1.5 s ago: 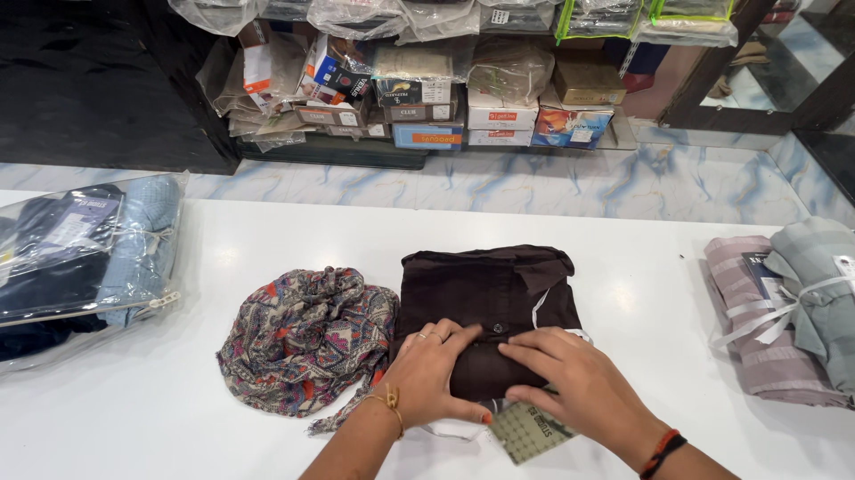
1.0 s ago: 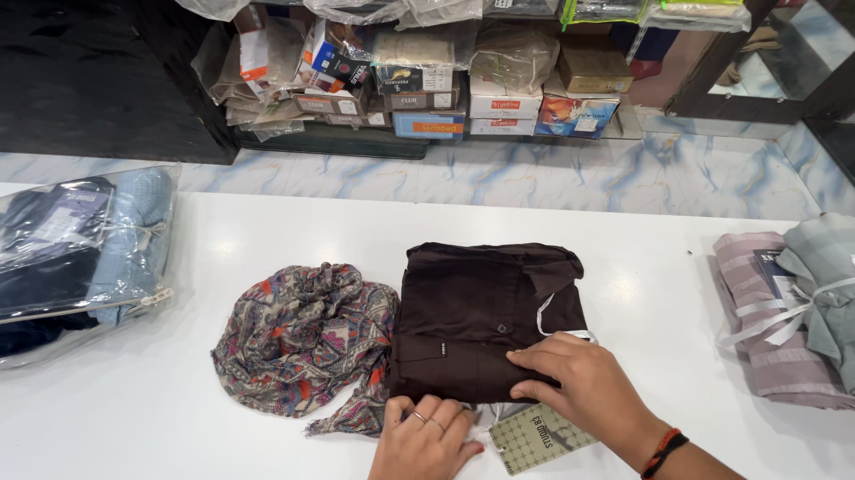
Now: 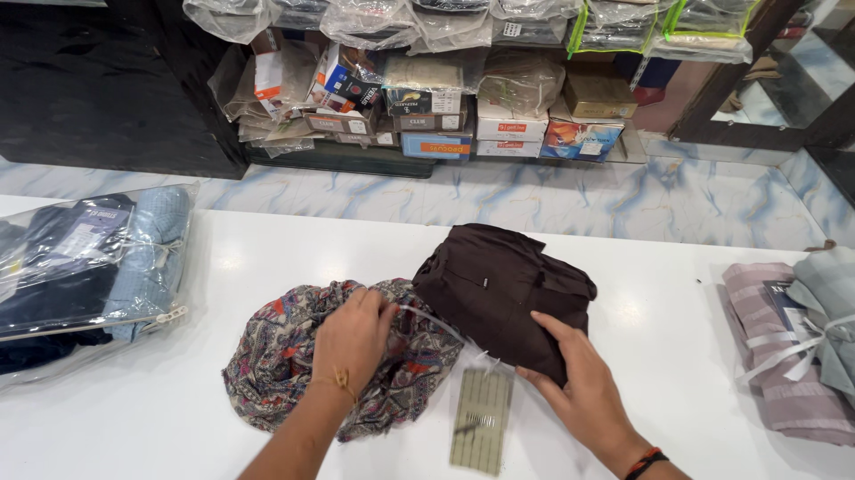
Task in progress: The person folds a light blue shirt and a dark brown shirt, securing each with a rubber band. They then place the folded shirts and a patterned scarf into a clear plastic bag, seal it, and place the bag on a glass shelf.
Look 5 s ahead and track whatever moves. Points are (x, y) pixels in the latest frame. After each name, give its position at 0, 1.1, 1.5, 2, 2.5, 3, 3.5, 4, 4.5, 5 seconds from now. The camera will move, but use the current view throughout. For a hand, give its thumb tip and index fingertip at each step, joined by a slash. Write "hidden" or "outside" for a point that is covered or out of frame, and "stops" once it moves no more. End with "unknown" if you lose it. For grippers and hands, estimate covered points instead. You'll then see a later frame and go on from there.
dark brown shirt: (505, 301) (486, 308) (499, 286) (496, 272) (492, 257) (510, 252) (502, 258) (468, 260) (446, 276) (449, 311)
olive cardboard price tag: (481, 420) (481, 420) (481, 420) (481, 420) (481, 420) (495, 258) (489, 250) (468, 238) (512, 217) (503, 308)
white ribbon: (434, 321) (546, 389) (546, 389) (546, 389) (546, 389) (496, 345) (513, 333) hidden hidden hidden
left hand: (393, 307)/(378, 314) (476, 367)/(462, 330) (484, 312)/(474, 303) (493, 290)/(484, 261) (498, 249)/(489, 258) (451, 273)/(450, 271) (475, 260)/(463, 265) (449, 234)/(455, 232) (432, 255)/(441, 253) (417, 279)/(472, 288)
right hand: (519, 370)/(535, 316) (501, 366)/(492, 336) (505, 356)/(509, 306) (511, 299)/(511, 280) (513, 299)/(508, 245) (521, 256)/(520, 247) (512, 255)/(510, 256) (484, 255)/(499, 254) (494, 241)/(503, 236) (487, 304)/(499, 285)

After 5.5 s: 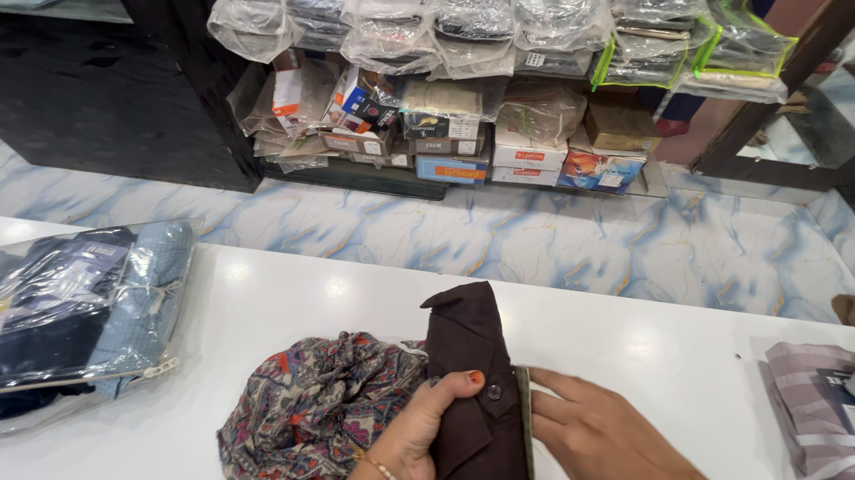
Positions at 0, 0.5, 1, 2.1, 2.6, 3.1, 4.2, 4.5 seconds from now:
dark brown shirt: (473, 393) (466, 399) (465, 396) (508, 407) (497, 417) (510, 425) (532, 472) (542, 475)
white ribbon: hidden (531, 433) (534, 421) (533, 431) (441, 374) (495, 388) (531, 448) (539, 473)
left hand: (474, 373)/(487, 373) (450, 383)/(477, 396) (461, 368)/(473, 381) (489, 351)/(498, 364) (438, 365)/(435, 370) (508, 400)/(501, 409) (540, 455)/(531, 451) (522, 465)/(524, 461)
right hand: (542, 436)/(519, 408) (521, 385)/(516, 381) (559, 430)/(555, 430) (515, 397)/(526, 411) (509, 408)/(526, 422) (525, 422)/(532, 415) (544, 436)/(537, 427) (540, 444)/(544, 437)

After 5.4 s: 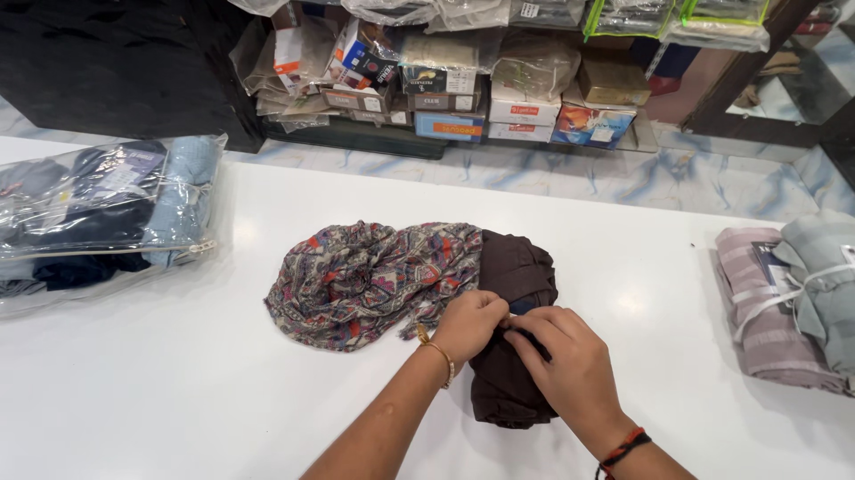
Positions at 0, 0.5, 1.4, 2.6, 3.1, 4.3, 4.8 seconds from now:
dark brown shirt: (513, 331) (518, 336) (524, 343) (522, 341) (514, 343) (527, 346) (528, 349)
white ribbon: (509, 317) (509, 326) (517, 324) (503, 326) (510, 328) (507, 341) (505, 350)
left hand: (502, 308)/(503, 326) (506, 320)/(503, 328) (507, 319)/(496, 316) (480, 327)/(481, 322) (499, 327)/(508, 327) (498, 336)/(492, 333) (495, 337)/(490, 344)
right hand: (512, 336)/(516, 321) (514, 331)/(518, 323) (539, 339)/(549, 339) (536, 351)/(528, 333) (520, 357)/(517, 344) (513, 336)/(494, 319) (508, 340)/(508, 332)

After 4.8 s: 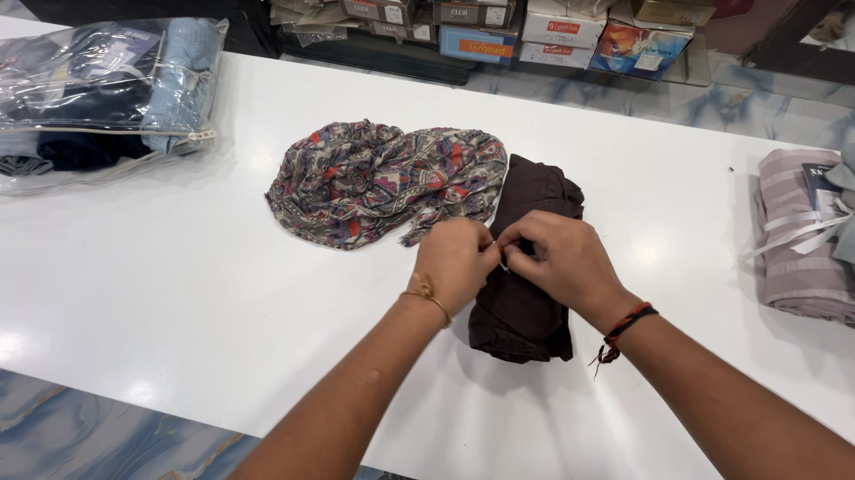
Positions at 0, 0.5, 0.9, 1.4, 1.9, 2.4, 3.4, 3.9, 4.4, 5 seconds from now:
dark brown shirt: (526, 261) (529, 265) (530, 271) (528, 268) (522, 274) (529, 279) (312, 190) (195, 181) (91, 208) (35, 173)
olive cardboard price tag: hidden hidden hidden hidden hidden hidden (193, 147) (48, 123) outside outside
white ribbon: (502, 261) (502, 262) (501, 266) (496, 263) (481, 257) (495, 258) (209, 143) (35, 128) outside outside
clear plastic zip bag of rolled shirts: (104, 100) (104, 100) (104, 100) (104, 100) (104, 100) (104, 100) (104, 100) (104, 100) (120, 104) (125, 117)
left hand: (494, 248)/(488, 257) (497, 254)/(489, 255) (501, 260)/(499, 261) (506, 262)/(507, 266) (499, 271)/(497, 266) (503, 273)/(491, 258) (269, 132)/(243, 105) (86, 97)/(100, 79) outside outside
right hand: (506, 249)/(506, 242) (508, 258)/(509, 248) (514, 267)/(515, 254) (517, 270)/(523, 269) (525, 271)/(535, 273) (536, 275)/(561, 269) (326, 175)/(323, 187) (172, 160)/(198, 178) (44, 183)/(85, 188) (13, 148)/(38, 138)

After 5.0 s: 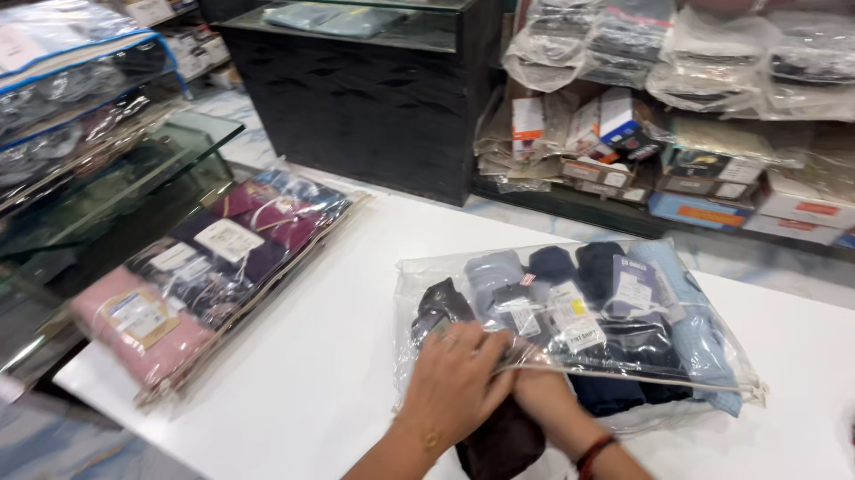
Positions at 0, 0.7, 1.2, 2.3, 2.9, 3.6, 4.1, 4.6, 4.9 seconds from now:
dark brown shirt: (474, 380) (470, 339) (456, 328) (452, 345) (436, 331) stops
olive cardboard price tag: (555, 398) (460, 319) (451, 320) (451, 320) (444, 324) (443, 335) stops
white ribbon: (554, 409) (460, 335) (450, 340) stops
clear plastic zip bag of rolled shirts: (568, 333) (577, 340) (573, 339) (558, 349) (554, 348) (516, 352) (488, 347) stops
rolled light blue shirt: (692, 320) (692, 320) (692, 320) (692, 320) (692, 320) (672, 318) (661, 310) stops
left hand: (506, 373)/(499, 342) (464, 392)/(478, 335) (463, 425)/(475, 355) (462, 447)/(496, 411) (506, 425)/(526, 376) (643, 388)/(642, 328) (644, 379)/(631, 342) (635, 372)/(633, 310) (638, 367)/(632, 310)
right hand: (495, 367)/(491, 347) (487, 391)/(513, 346) (481, 403)/(509, 380) (515, 394)/(590, 373) (570, 362)/(603, 340) (637, 400)/(687, 381) (665, 394)/(679, 356) (656, 359)/(648, 379) (671, 351)/(664, 363)

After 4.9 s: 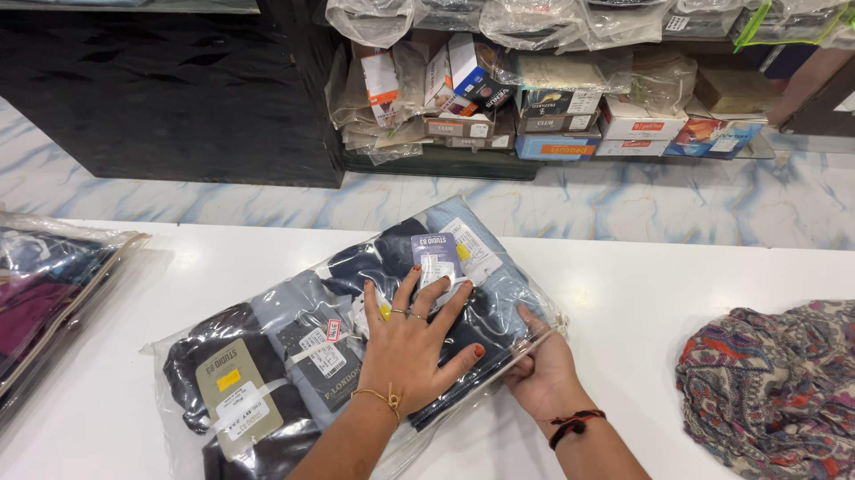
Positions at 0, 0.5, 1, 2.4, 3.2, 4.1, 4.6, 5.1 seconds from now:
clear plastic zip bag of rolled shirts: (354, 341) (353, 336) (359, 327) (342, 327) (339, 332) (342, 349) (355, 334) (369, 337)
rolled light blue shirt: (494, 271) (483, 252) (486, 247) (491, 240) stops
left hand: (478, 349)/(464, 286) (476, 281)/(447, 240) (478, 292)/(471, 246) (549, 290)/(542, 286) (553, 287)/(539, 285) (530, 309)/(518, 253) (510, 334)/(511, 282) (489, 377)/(495, 316)
right hand: (521, 306)/(518, 319) (495, 288)/(522, 285) (507, 288)/(514, 295) (558, 314)/(561, 318) (514, 352)/(517, 344) (494, 374)/(502, 374) (488, 393)/(495, 396) (471, 410)/(481, 410)

